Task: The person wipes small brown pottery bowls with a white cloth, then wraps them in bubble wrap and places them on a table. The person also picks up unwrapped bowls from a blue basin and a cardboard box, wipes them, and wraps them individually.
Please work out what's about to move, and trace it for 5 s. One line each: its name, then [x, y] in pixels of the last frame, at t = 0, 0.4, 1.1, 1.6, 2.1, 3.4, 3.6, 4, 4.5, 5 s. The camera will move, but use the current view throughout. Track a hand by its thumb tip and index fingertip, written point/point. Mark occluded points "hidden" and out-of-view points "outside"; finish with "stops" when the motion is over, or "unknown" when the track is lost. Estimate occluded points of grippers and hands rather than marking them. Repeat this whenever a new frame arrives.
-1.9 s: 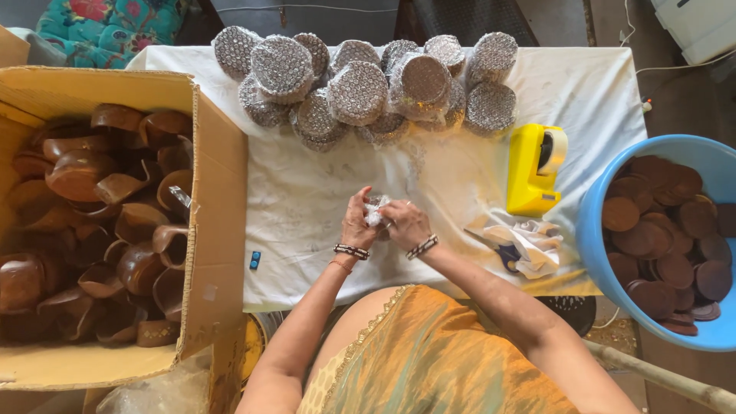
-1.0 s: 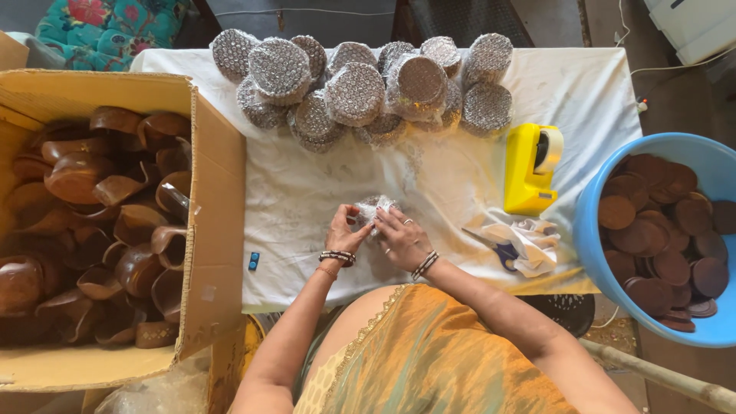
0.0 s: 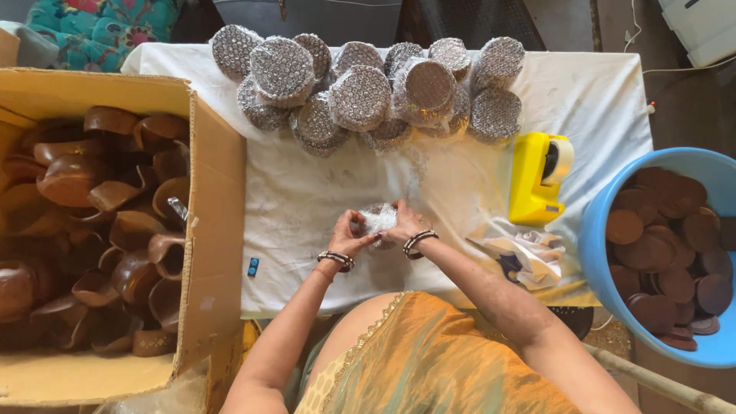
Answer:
bubble-wrapped bowl: [377, 222] [377, 222] [378, 230] [409, 243] [401, 226] [389, 218] stops
left hand: [379, 236]/[361, 220] [379, 236]/[359, 223] [379, 252]/[365, 223] [394, 261]/[400, 236] [397, 243]/[387, 212] [383, 218]/[376, 213] stops
right hand: [379, 237]/[397, 204] [380, 238]/[396, 205] [390, 248]/[396, 215] [409, 257]/[430, 227] [401, 245]/[415, 210] [543, 175]/[549, 185] [544, 177]/[542, 186] [559, 190]/[557, 193] [552, 205]/[547, 216] [542, 205]/[539, 214]

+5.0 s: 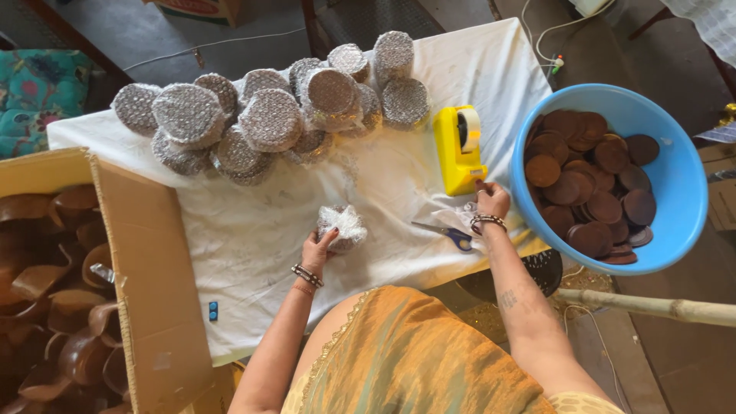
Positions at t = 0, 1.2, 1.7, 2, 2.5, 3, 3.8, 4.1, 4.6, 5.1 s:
bubble-wrapped bowl: [342, 229] [322, 223] [320, 225] [320, 223] [321, 223] [327, 222] [322, 221] stops
left hand: [334, 230]/[329, 225] [332, 230]/[305, 227] [329, 234]/[321, 209] [328, 233]/[323, 212] [325, 231]/[323, 211] [323, 230]/[322, 211] [321, 231]/[322, 211] [321, 229]/[322, 210] [320, 236]/[329, 219] [334, 251]/[326, 220]
right hand: [477, 179]/[477, 188] [332, 209]/[336, 219] [327, 214]/[333, 226] [327, 215]/[332, 224] [331, 225]/[332, 225] [347, 239]/[350, 236] [334, 233]/[347, 225] [336, 234]/[348, 225] [363, 234]/[366, 222] [374, 236]/[376, 233]

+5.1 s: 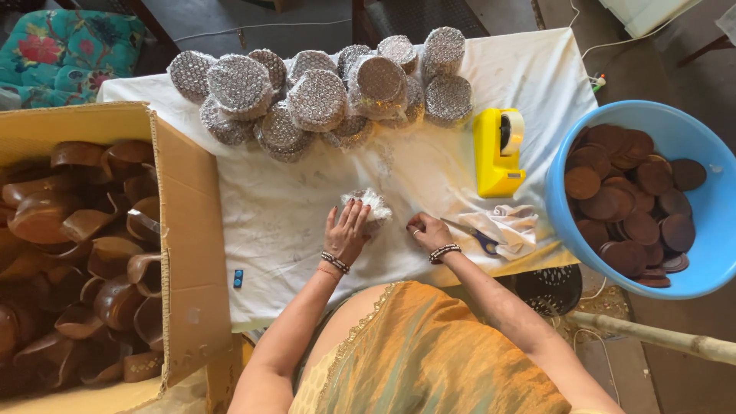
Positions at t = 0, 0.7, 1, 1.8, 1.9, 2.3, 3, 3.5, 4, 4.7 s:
bubble-wrapped bowl: [366, 212] [317, 182] [313, 183] [388, 219] [399, 199] [440, 101] [430, 90] stops
left hand: [369, 238]/[367, 206] [301, 183]/[303, 185] [309, 185]/[306, 192] [362, 225]/[362, 215] [345, 221]/[348, 218] [340, 226]/[342, 222] [340, 225]/[342, 221] [340, 226]/[343, 223] [342, 234]/[344, 228] [200, 249]/[151, 230]
right hand: [410, 228]/[411, 226] [409, 230]/[409, 229] [408, 231]/[409, 230] [397, 221]/[395, 220] [409, 204]/[407, 206] [444, 106]/[437, 114] [441, 97]/[450, 107] [417, 220]/[420, 210] [415, 232]/[415, 218] [413, 228]/[412, 216]

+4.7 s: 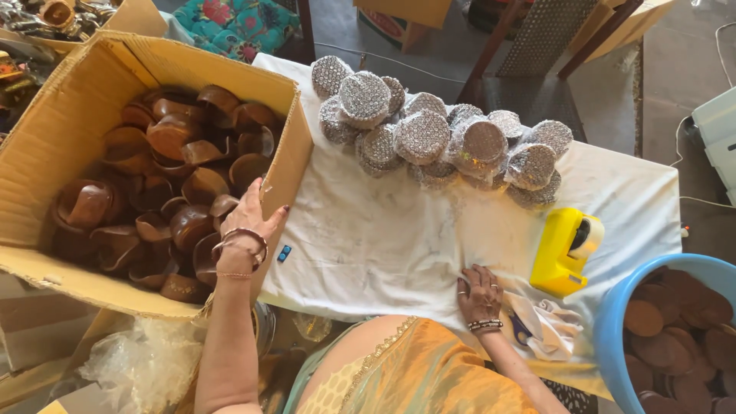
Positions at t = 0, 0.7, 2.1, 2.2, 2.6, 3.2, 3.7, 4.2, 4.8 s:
brown pottery bowl: [178, 110] [178, 110] [179, 106] [183, 106] [196, 94] [391, 143] [430, 237] [417, 249] [414, 259]
left hand: [283, 210]/[256, 177] [229, 151]/[216, 125] [211, 128]/[199, 118] [208, 128]/[196, 117] [205, 121]/[202, 109] [383, 184]/[379, 175] [421, 260]/[422, 252] [411, 278]/[413, 271] [400, 238]/[410, 242]
right hand: [461, 281]/[465, 270] [462, 283]/[468, 271] [458, 287]/[466, 269] [459, 288]/[466, 270] [459, 286]/[465, 268] [457, 286]/[465, 269] [457, 286]/[465, 269] [504, 291]/[512, 282] [550, 319]/[552, 310]

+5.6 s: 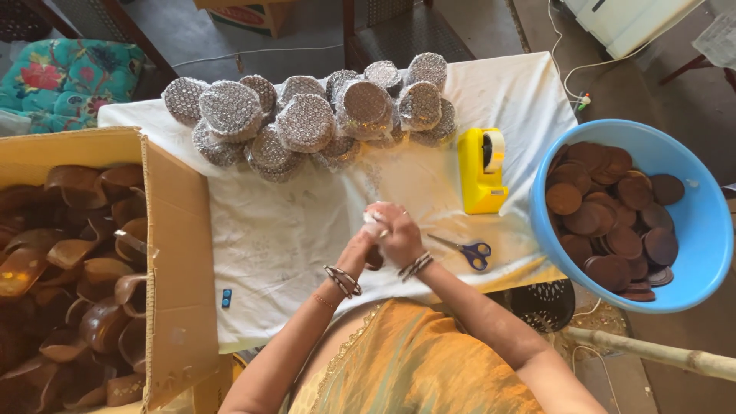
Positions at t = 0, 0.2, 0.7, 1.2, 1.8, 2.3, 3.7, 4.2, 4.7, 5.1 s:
brown pottery bowl: [374, 247] [385, 249] [388, 234] [387, 240] [391, 242] [356, 222] [365, 234] [355, 233] [333, 229] [355, 227]
white wiping cloth: [375, 221] [379, 214] [390, 194] [394, 206] [387, 206] [397, 217] [398, 225] [380, 214] [394, 224] [358, 232]
left hand: [368, 232]/[379, 234] [388, 248]/[392, 241] [388, 254]/[396, 242] [400, 273]/[398, 235] [394, 278]/[395, 249] [354, 232]/[355, 220] [330, 214]/[345, 210] [327, 217]/[357, 209] [300, 218]/[324, 202] [338, 221]/[347, 196]
right hand: [370, 226]/[370, 208] [386, 207]/[376, 205] [404, 195]/[385, 191] [404, 204]/[386, 206] [395, 201]/[375, 204] [410, 206]/[403, 216] [396, 196]/[375, 199] [384, 206]/[381, 199] [408, 232]/[399, 216] [351, 249]/[349, 227]

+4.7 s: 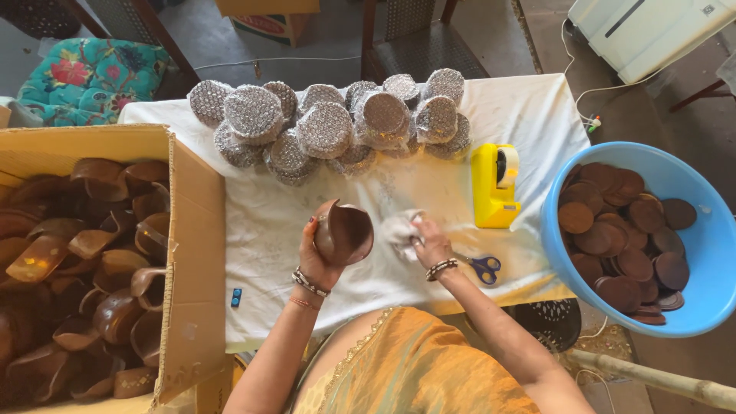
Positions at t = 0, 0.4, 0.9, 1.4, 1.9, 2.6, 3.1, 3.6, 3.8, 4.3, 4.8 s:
brown pottery bowl: [344, 233] [366, 233] [369, 239] [373, 237] [371, 238] [354, 223] [376, 262] [378, 251] [360, 234] [376, 240] [368, 242]
white wiping cloth: [403, 232] [368, 237] [372, 260] [375, 252] [382, 278] [369, 241] [384, 219] [397, 236] [395, 217] [368, 253] [417, 209]
left hand: [312, 221]/[336, 207] [349, 226]/[358, 202] [364, 239]/[368, 206] [361, 231]/[371, 204] [366, 234]/[368, 203] [333, 218]/[343, 191] [372, 241]/[381, 218] [371, 247]/[373, 209] [347, 223]/[359, 197] [359, 231]/[371, 205] [357, 228]/[371, 201]
right hand: [416, 241]/[408, 225] [361, 254]/[360, 232] [372, 263]/[361, 246] [375, 260]/[366, 245] [380, 264]/[364, 247] [391, 260]/[390, 237] [400, 225]/[404, 207] [390, 243]/[393, 237] [398, 246]/[408, 238] [376, 248]/[374, 225] [416, 229]/[407, 217]

